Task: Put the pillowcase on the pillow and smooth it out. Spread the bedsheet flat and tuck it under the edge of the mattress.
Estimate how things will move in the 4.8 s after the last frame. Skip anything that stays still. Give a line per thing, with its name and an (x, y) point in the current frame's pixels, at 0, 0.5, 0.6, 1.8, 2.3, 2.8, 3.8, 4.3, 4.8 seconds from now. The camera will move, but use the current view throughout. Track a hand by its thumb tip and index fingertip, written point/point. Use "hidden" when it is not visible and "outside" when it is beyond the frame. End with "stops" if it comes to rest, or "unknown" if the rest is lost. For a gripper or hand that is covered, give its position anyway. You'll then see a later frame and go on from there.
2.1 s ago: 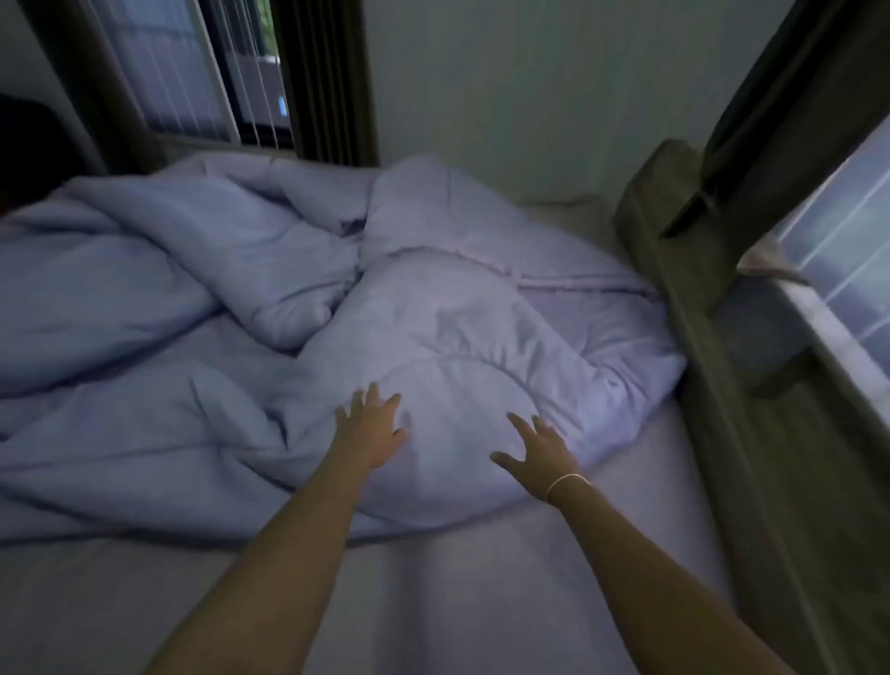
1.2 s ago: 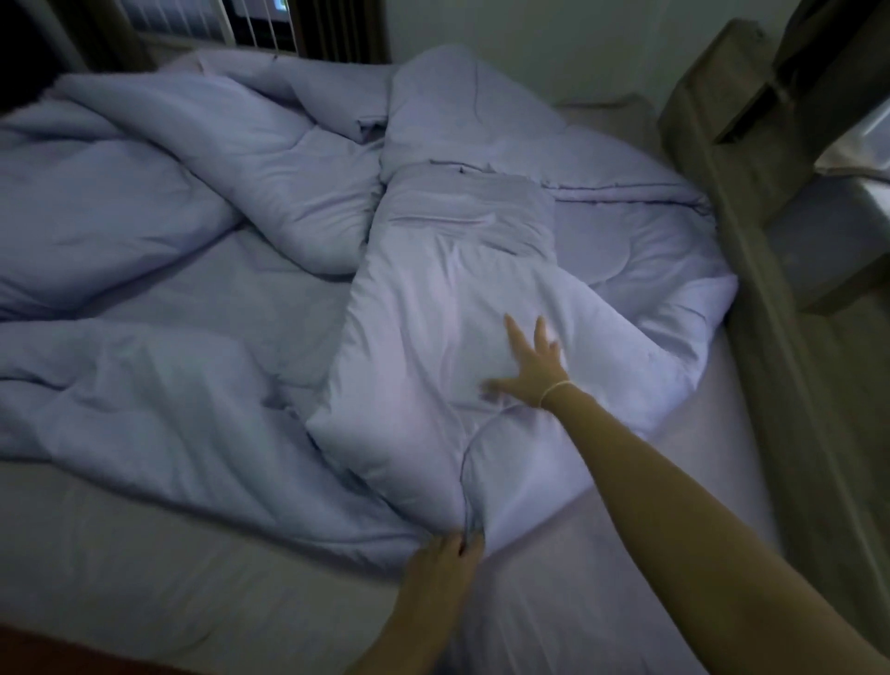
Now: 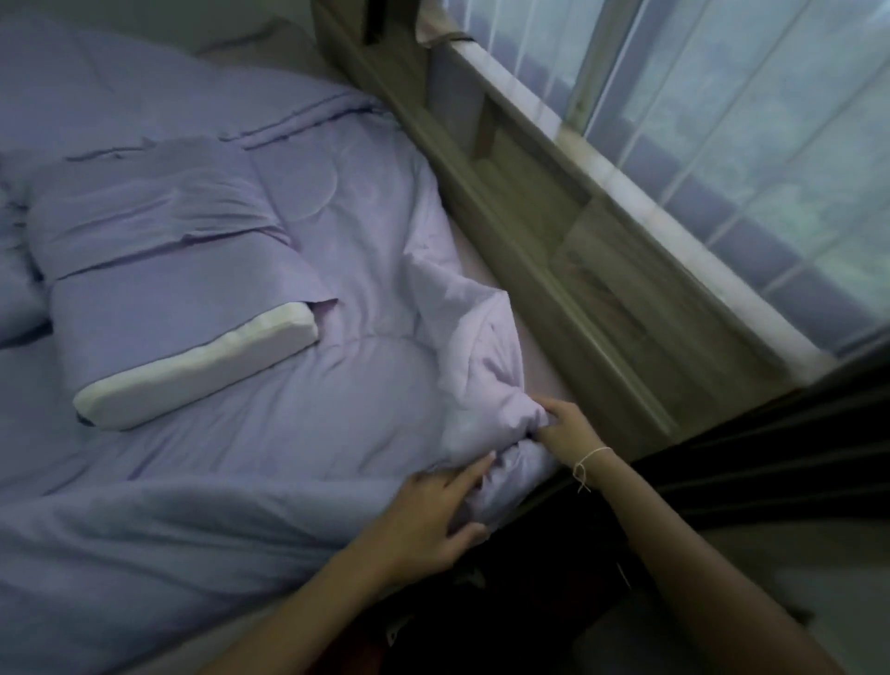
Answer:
lavender quilted comforter: (236, 418) (388, 372) (400, 366) (373, 394) (145, 445) (145, 445) (145, 445) outside outside
left hand: (488, 523)/(496, 455) (514, 477)/(512, 451) (512, 465)/(508, 431) (419, 555)/(427, 479) (385, 574)/(365, 503) outside outside outside outside
right hand: (525, 422)/(514, 410) (664, 535)/(656, 540) (655, 540)/(648, 540) (523, 554)/(544, 511) (475, 532)/(498, 478) (212, 608)/(223, 529) outside outside outside

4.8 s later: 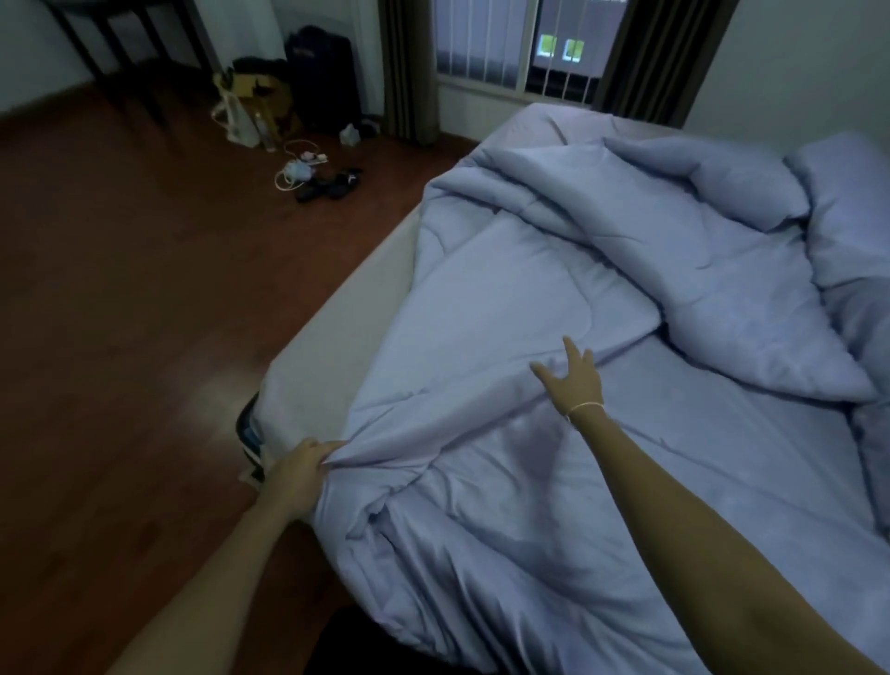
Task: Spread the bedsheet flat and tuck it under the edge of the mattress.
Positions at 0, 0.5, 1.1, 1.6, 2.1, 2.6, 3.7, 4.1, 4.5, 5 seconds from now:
lavender quilted comforter: (626, 376) (535, 326) (514, 345) (459, 305) (323, 247) (338, 270) (388, 238) (389, 277) (386, 262) (383, 244)
left hand: (330, 458)/(349, 439) (325, 400)/(335, 385) (392, 376)/(400, 354) (278, 324)/(302, 303) (191, 235)/(210, 215) (131, 259)/(137, 251) (298, 226)/(318, 209) (308, 210)/(314, 212) unknown
right hand: (530, 363)/(565, 339) (481, 377)/(498, 347) (429, 408)/(448, 409) (367, 344)/(373, 327) (261, 252)/(273, 243) (234, 288)/(259, 283) (318, 210)/(340, 207) (295, 295)/(305, 302) unknown

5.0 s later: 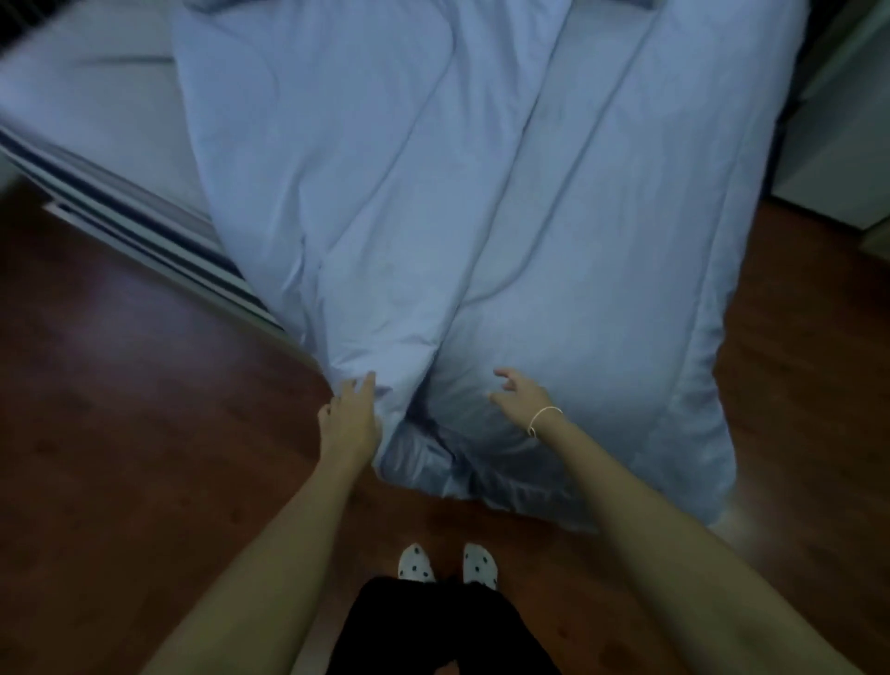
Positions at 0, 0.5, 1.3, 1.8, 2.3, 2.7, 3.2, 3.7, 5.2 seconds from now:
lavender quilted comforter: (501, 209) (526, 154) (526, 154) (363, 38) outside (326, 61) (319, 24) outside (443, 79)
left hand: (375, 415)/(372, 371) (252, 298)/(247, 253) (181, 115)/(185, 95) (151, 103)/(162, 101) (208, 52)/(220, 56) (235, 118)/(258, 121) (141, 94)/(166, 102) outside outside
right hand: (488, 399)/(496, 377) (363, 266)/(396, 241) (274, 135)/(305, 127) (305, 120)/(314, 114) (155, 133)/(170, 144) (300, 125)/(331, 129) (302, 122)/(322, 104) outside outside

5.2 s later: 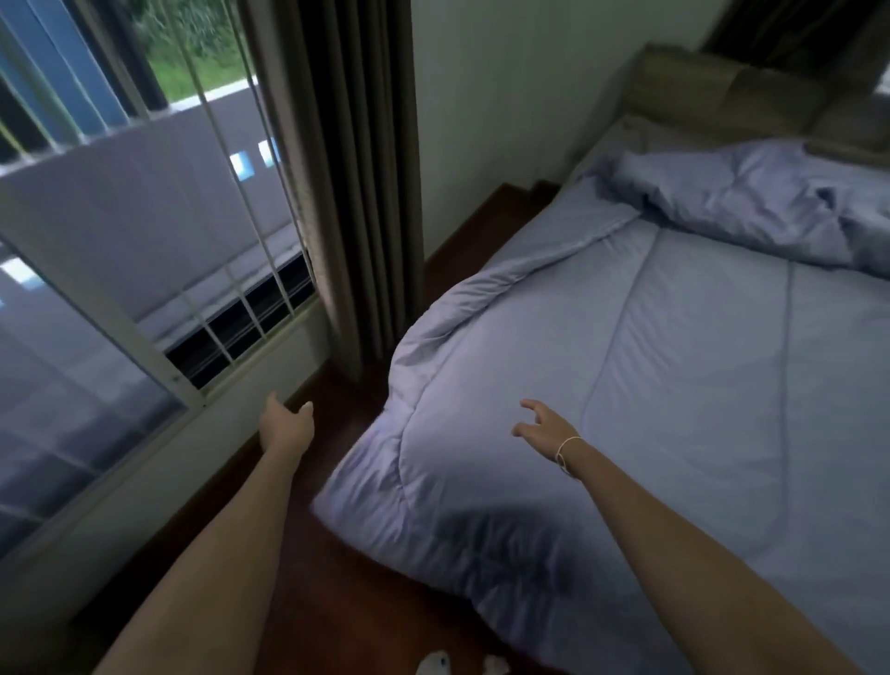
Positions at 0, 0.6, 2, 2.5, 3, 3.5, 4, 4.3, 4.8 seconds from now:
lavender quilted comforter: (667, 376) (667, 376) (667, 376) (667, 376) (667, 376) (757, 197) (749, 165) (729, 195) (732, 188)
left hand: (307, 404)/(271, 395) (380, 323)/(371, 294) (530, 158)/(541, 150) (579, 126)/(591, 120) (616, 120)/(628, 118) (642, 117)/(651, 120) (639, 155)/(661, 161) (636, 163)/(634, 172) (622, 142)/(627, 149)
right hand: (514, 428)/(520, 401) (492, 333)/(514, 319) (556, 186)/(579, 192) (612, 155)/(632, 163) (662, 155)/(688, 169) (651, 175)/(660, 184) (622, 137)/(618, 128) (625, 150)/(627, 158) (657, 179)/(689, 194)

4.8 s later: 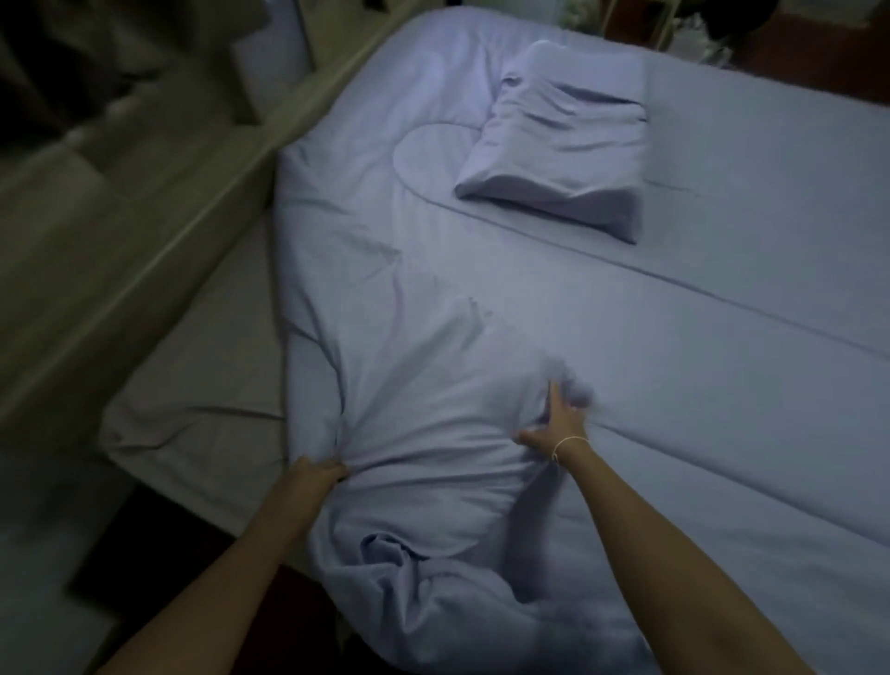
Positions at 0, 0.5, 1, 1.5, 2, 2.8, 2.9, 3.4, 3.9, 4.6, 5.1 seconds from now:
lavender quilted comforter: (584, 320) (549, 308) (453, 328) (424, 308) (385, 339) (368, 357) (375, 364) (397, 394) (617, 295) stops
left hand: (349, 502)/(357, 483) (267, 383)/(268, 377) outside outside (57, 480)/(76, 482) (56, 505)/(45, 501) (79, 466)/(76, 456) (92, 484)/(118, 496) (140, 466)/(112, 436) (134, 501)/(117, 458) (183, 443)/(172, 407)
right hand: (511, 436)/(553, 383) (329, 441)/(310, 433) (21, 555)/(40, 505) (83, 497)/(94, 462) (109, 398)/(121, 353) (97, 422)/(105, 410) (113, 389)/(122, 366) (191, 547)/(206, 535) (218, 544)/(217, 529) (201, 575)/(197, 531) (244, 511)/(255, 470)

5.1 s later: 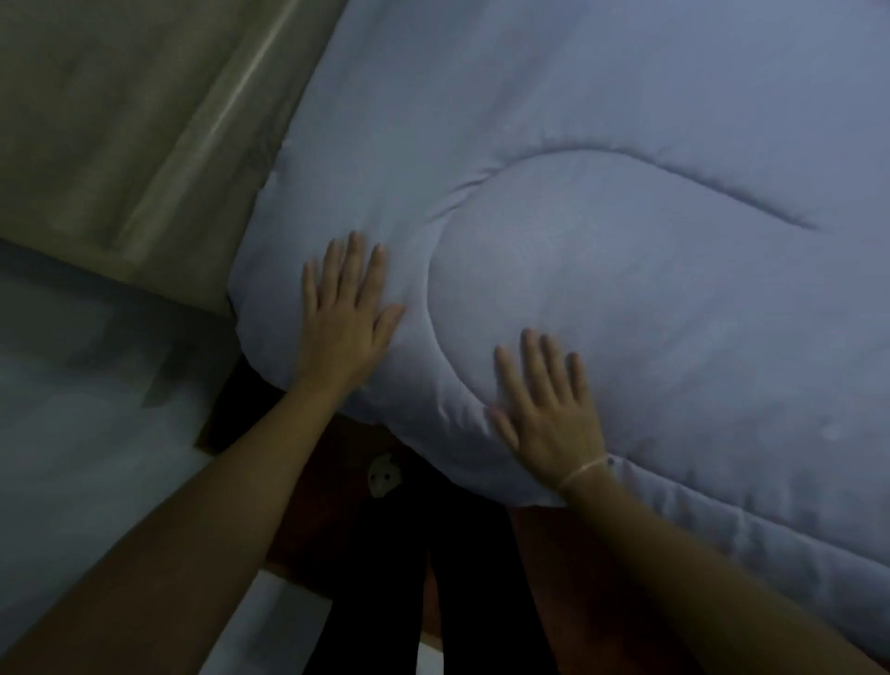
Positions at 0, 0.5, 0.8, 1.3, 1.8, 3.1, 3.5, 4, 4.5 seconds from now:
lavender quilted comforter: (598, 264) (598, 264) (598, 264) (598, 264) (598, 264) (598, 264) outside outside outside
left hand: (394, 305)/(372, 252) (468, 368)/(431, 274) outside outside outside outside outside outside outside
right hand: (497, 401)/(505, 348) (672, 573)/(695, 476) outside outside outside outside outside outside outside

